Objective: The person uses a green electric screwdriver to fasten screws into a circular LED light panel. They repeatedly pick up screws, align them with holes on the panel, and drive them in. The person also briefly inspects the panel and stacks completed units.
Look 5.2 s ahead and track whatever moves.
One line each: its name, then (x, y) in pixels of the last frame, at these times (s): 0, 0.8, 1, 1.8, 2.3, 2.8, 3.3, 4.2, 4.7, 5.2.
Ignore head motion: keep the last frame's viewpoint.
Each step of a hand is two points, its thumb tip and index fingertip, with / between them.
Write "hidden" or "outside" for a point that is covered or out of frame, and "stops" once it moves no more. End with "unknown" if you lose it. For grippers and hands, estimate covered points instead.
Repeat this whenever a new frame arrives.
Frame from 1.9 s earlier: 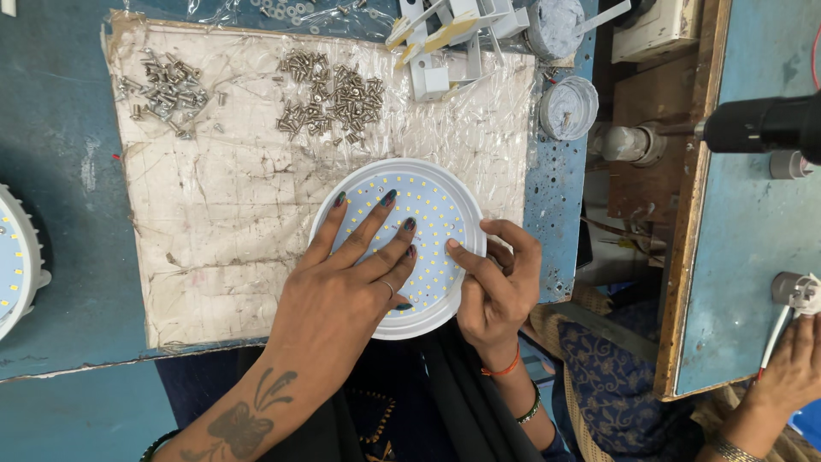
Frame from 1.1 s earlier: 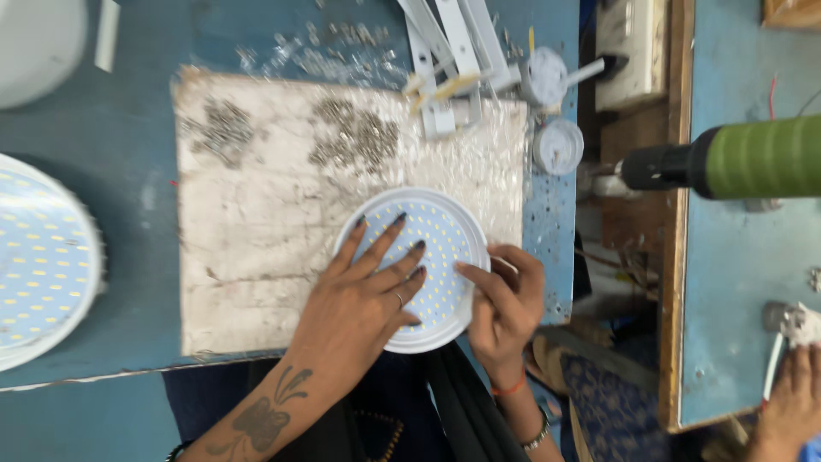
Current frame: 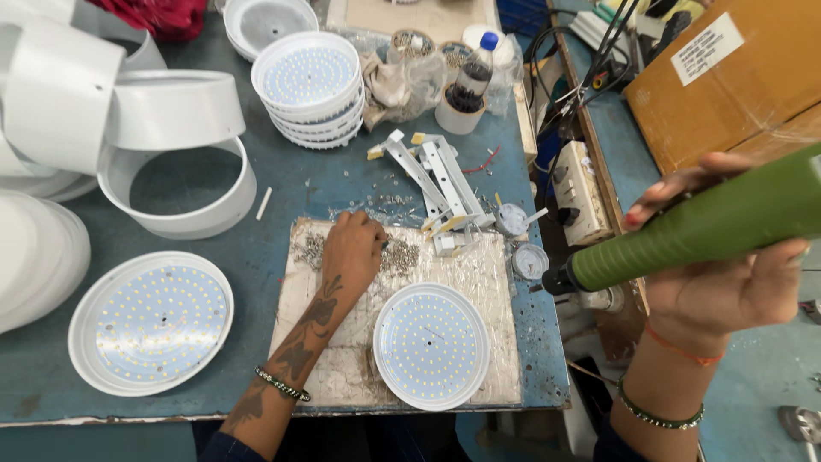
small round LED panel in white housing: (431, 345) (431, 345) (431, 345) (431, 345) (431, 345) (431, 345) (439, 335) stops
green electric screwdriver: (706, 225) (665, 240) (639, 241) (675, 255) (667, 244) (675, 293) (654, 348) (631, 297) (631, 297) (623, 294)
small silver screw: hidden hidden hidden (440, 312) (445, 311) (481, 324) (485, 348) (476, 308) (473, 311) (469, 311)
left hand: (378, 242)/(381, 239) (428, 273)/(429, 290) (426, 288)/(429, 302) (435, 314)/(443, 319) (436, 307)/(451, 314) (457, 355)/(458, 307) (444, 379)/(465, 313) stops
right hand: (799, 255)/(701, 192) (737, 292)/(618, 238) (703, 293)/(593, 228) (736, 312)/(612, 235) (716, 297)/(593, 228) (728, 307)/(622, 253) (713, 343)/(617, 292) (657, 303)/(588, 250) (653, 311)/(577, 249) (639, 302)/(568, 253)

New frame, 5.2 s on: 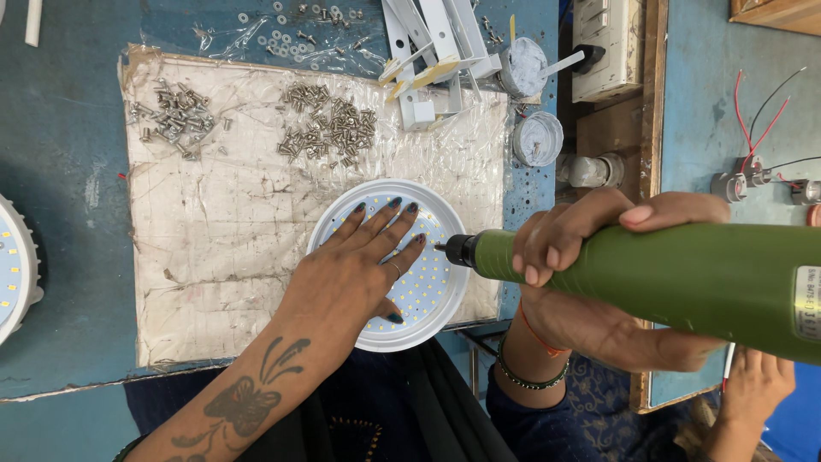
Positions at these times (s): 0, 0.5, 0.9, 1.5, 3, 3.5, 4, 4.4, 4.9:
small round LED panel in white housing: (389, 264) (390, 265) (391, 267) (389, 269) (390, 270) (392, 268) (398, 280) stops
green electric screwdriver: (667, 272) (679, 278) (681, 266) (683, 263) (696, 281) (704, 296) (719, 349) (740, 369) outside
left hand: (392, 320)/(425, 239) (394, 317)/(424, 239) (394, 321)/(427, 240) (387, 323)/(426, 241) (389, 322)/(425, 244) (391, 318)/(429, 240) (381, 289)/(402, 248) (309, 165)/(320, 155) (333, 185)/(339, 171)
right hand: (746, 358)/(638, 225) (744, 371)/(644, 221) (740, 358)/(629, 216) (755, 332)/(634, 215) (727, 361)/(625, 228) (768, 387)/(668, 247) outside/(737, 327) outside/(722, 333) outside/(776, 371)

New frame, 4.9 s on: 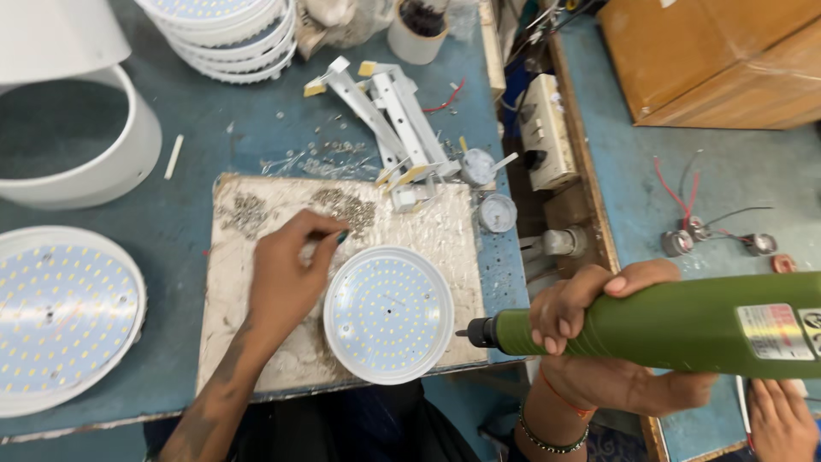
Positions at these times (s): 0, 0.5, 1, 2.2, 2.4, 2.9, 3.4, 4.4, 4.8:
green electric screwdriver: (667, 326) (656, 314) (635, 299) (568, 224) (535, 219) (497, 212) (481, 206) (584, 224) (610, 255)
small silver screw: hidden hidden (414, 310) (394, 265) (387, 262) (380, 257) (378, 258) (384, 266) (384, 266)
left hand: (337, 241)/(340, 231) (395, 294)/(406, 319) (402, 293)/(410, 322) (414, 387)/(388, 307) (405, 374)/(390, 309) (403, 371)/(390, 307) (401, 371)/(388, 307) (375, 329)/(373, 288) (310, 222)/(309, 219)
right hand: (733, 379)/(621, 294) (813, 368)/(666, 276) (792, 354)/(632, 256) (596, 272)/(519, 202) (553, 267)/(482, 203) (508, 251)/(457, 195) (489, 244)/(444, 192) (623, 261)/(552, 199) (680, 300)/(584, 236)

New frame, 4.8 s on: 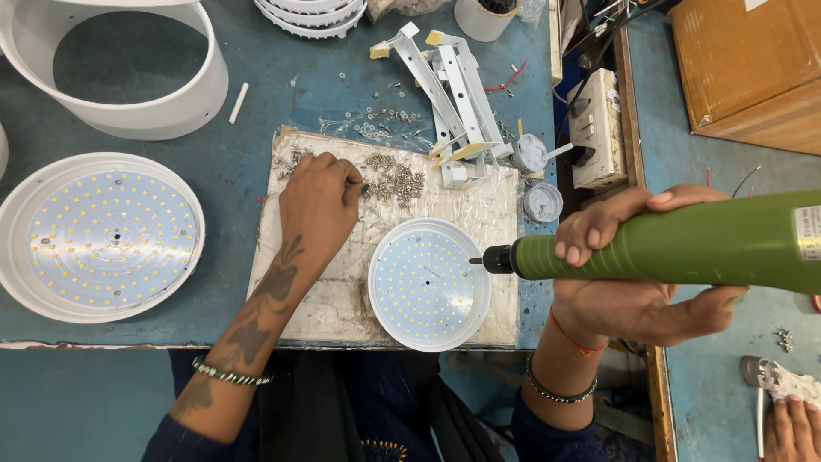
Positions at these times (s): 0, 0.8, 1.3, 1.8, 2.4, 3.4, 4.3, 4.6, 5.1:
green electric screwdriver: (680, 246) (674, 259) (664, 263) (636, 265) (575, 268) (564, 269) (579, 293) (552, 269) (541, 268)
small silver screw: hidden (429, 276) (428, 282) (417, 284) (384, 285) (386, 286) (397, 292) (377, 284) (367, 286)
left hand: (355, 187)/(356, 184) (413, 281)/(388, 260) (415, 285)/(402, 271) (367, 279)/(356, 248) (390, 272)/(366, 269) (393, 273)/(366, 276) stops
right hand: (754, 298)/(652, 226) outside/(670, 225) (778, 322)/(634, 225) (728, 325)/(604, 231) (620, 323)/(531, 239) (611, 318)/(528, 239) (633, 331)/(548, 260) (589, 322)/(510, 235) (569, 314)/(495, 235)

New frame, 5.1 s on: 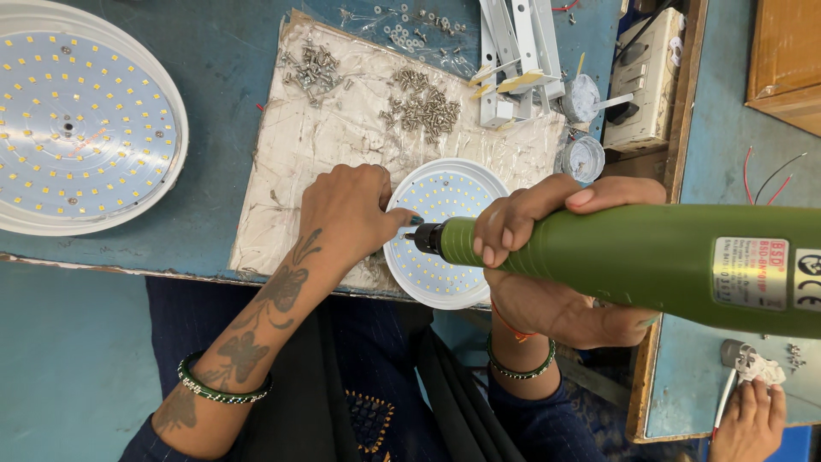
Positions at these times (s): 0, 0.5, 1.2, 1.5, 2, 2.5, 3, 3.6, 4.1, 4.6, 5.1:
small round LED panel in white housing: (450, 234) (451, 234) (451, 235) (453, 236) (456, 235) (456, 235) (456, 235) (462, 234) (466, 226) stops
green electric screwdriver: (641, 259) (629, 266) (632, 274) (664, 279) (731, 309) (771, 335) (820, 338) (761, 334) (710, 335) (705, 331) (706, 321)
small silver screw: (405, 236) (400, 236) (399, 239) (420, 240) (475, 256) (468, 258) (481, 258) (526, 286) (502, 263) (496, 263) (491, 267)
left hand: (408, 221)/(380, 216) (409, 220)/(379, 215) (409, 220)/(380, 213) (412, 218)/(380, 215) (470, 268)/(471, 243) (457, 245)/(468, 241) (480, 255)/(488, 271) (436, 296)/(464, 269) (442, 292)/(466, 258) stops
right hand: (670, 322)/(584, 205) (641, 349)/(564, 211) (647, 351)/(577, 219) (772, 371)/(656, 243) outside/(758, 271) outside outside (809, 415)/(698, 283) (740, 404)/(666, 282) (727, 403)/(658, 276) (724, 390)/(650, 266)

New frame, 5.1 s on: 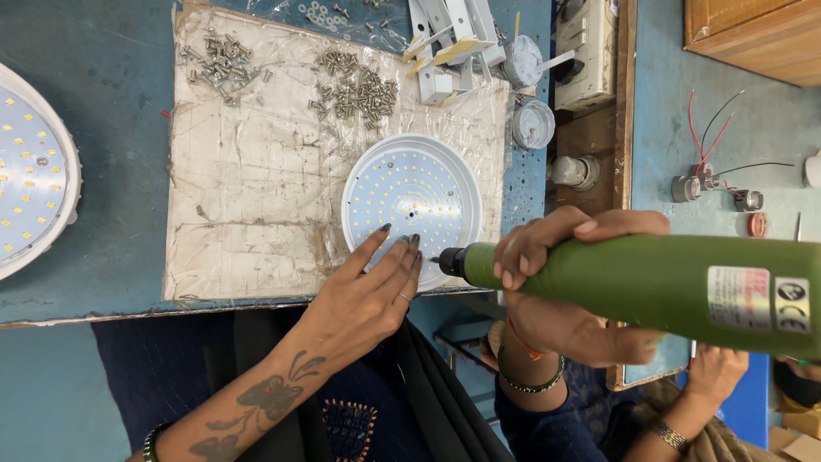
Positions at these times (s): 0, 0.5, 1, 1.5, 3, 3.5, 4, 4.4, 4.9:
green electric screwdriver: (648, 282) (687, 300) (691, 307) (695, 303) (696, 307) (676, 299) (639, 297) (628, 292) (626, 294)
small silver screw: (431, 259) (458, 222) stops
small silver screw: hidden hidden hidden hidden (448, 272) (450, 265) (429, 259) (418, 255) (414, 259)
left hand: (397, 291)/(414, 252) (351, 292)/(371, 266) (351, 213)/(356, 206) (313, 113)/(317, 105) (383, 287)/(393, 250) (372, 275)/(396, 246) stops
right hand: (669, 352)/(591, 232) (793, 393)/(683, 270) (798, 391)/(696, 267) (793, 391)/(683, 276) outside/(701, 274) (789, 366)/(673, 253) (696, 375)/(619, 253) (688, 364)/(608, 248) (667, 368)/(593, 244)

